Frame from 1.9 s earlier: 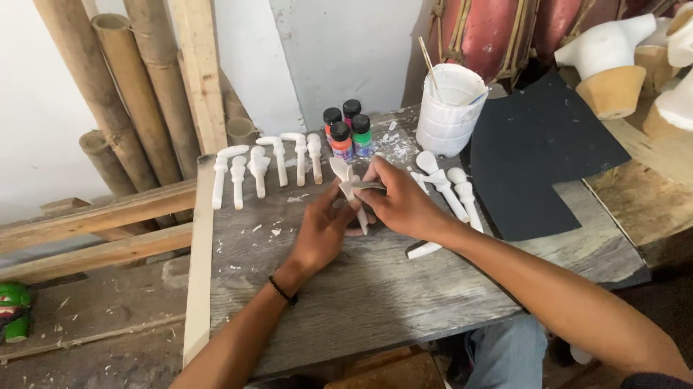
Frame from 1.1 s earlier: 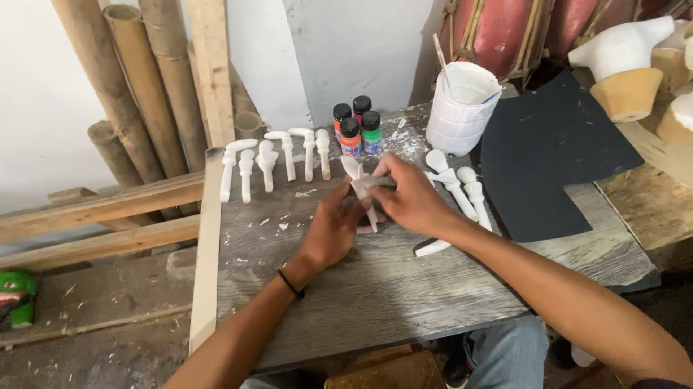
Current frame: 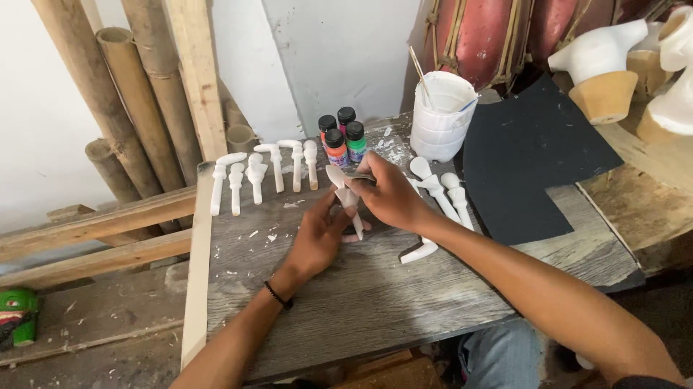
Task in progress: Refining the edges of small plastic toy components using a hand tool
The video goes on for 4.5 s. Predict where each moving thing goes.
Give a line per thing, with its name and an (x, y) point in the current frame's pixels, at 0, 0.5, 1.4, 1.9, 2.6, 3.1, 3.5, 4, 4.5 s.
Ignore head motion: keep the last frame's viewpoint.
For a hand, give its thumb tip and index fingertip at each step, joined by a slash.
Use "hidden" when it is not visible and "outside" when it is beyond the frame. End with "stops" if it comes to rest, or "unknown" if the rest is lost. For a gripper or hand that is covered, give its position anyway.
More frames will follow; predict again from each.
folded gray sandpaper strip: (361, 178) (372, 165) (360, 181) (360, 179) (358, 184) (359, 182) (361, 189) (357, 191) (358, 183)
left hand: (352, 208)/(350, 186) (344, 203)/(345, 180) (335, 193)/(341, 173) (338, 191)/(342, 170) (342, 192)/(345, 170) (341, 192)/(343, 170) (342, 195)/(344, 172) (351, 203)/(339, 168) (352, 204)/(337, 167)
right hand: (354, 178)/(360, 182) (365, 168)/(375, 168) (349, 181)/(357, 179) (349, 184)/(358, 178) (349, 192)/(356, 188) (353, 186)/(359, 183) (354, 193)/(361, 188) (347, 193)/(352, 195) (347, 185)/(353, 185)

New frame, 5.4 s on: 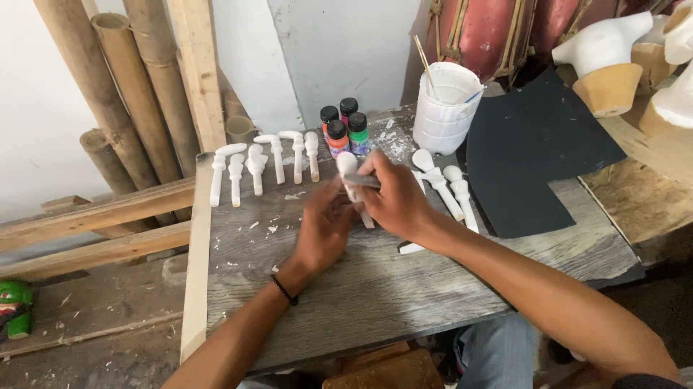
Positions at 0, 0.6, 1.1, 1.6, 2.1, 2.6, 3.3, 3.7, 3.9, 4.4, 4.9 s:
folded gray sandpaper strip: (362, 180) (367, 179) (372, 175) (367, 177) (369, 181) (368, 183) (360, 188) (378, 161) (367, 175) stops
left hand: (361, 203)/(353, 165) (365, 206)/(359, 172) (361, 201)/(349, 171) (363, 201)/(348, 171) (363, 200)/(349, 173) (359, 198)/(343, 175) (356, 200)/(341, 171) (351, 190)/(337, 161) (350, 189)/(344, 161) (347, 186)/(344, 163) (343, 185)/(344, 165)
right hand: (352, 184)/(360, 179) (358, 182)/(369, 174) (362, 175)/(368, 175) (359, 177)/(367, 174) (361, 185)/(369, 178) (359, 186)/(369, 179) (355, 189)/(363, 182) (367, 163)/(379, 161) (357, 173)/(364, 174) stops

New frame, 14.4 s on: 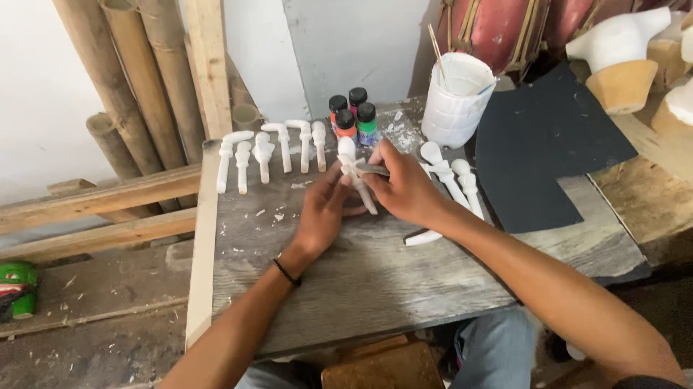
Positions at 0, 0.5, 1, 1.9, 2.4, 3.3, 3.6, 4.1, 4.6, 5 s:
left hand: (349, 176)/(350, 154) (351, 176)/(354, 156) (348, 174)/(353, 155) (358, 178)/(361, 158) (359, 177)/(359, 157) (352, 176)/(353, 155) (356, 178)/(356, 159) (356, 183)/(348, 157) stops

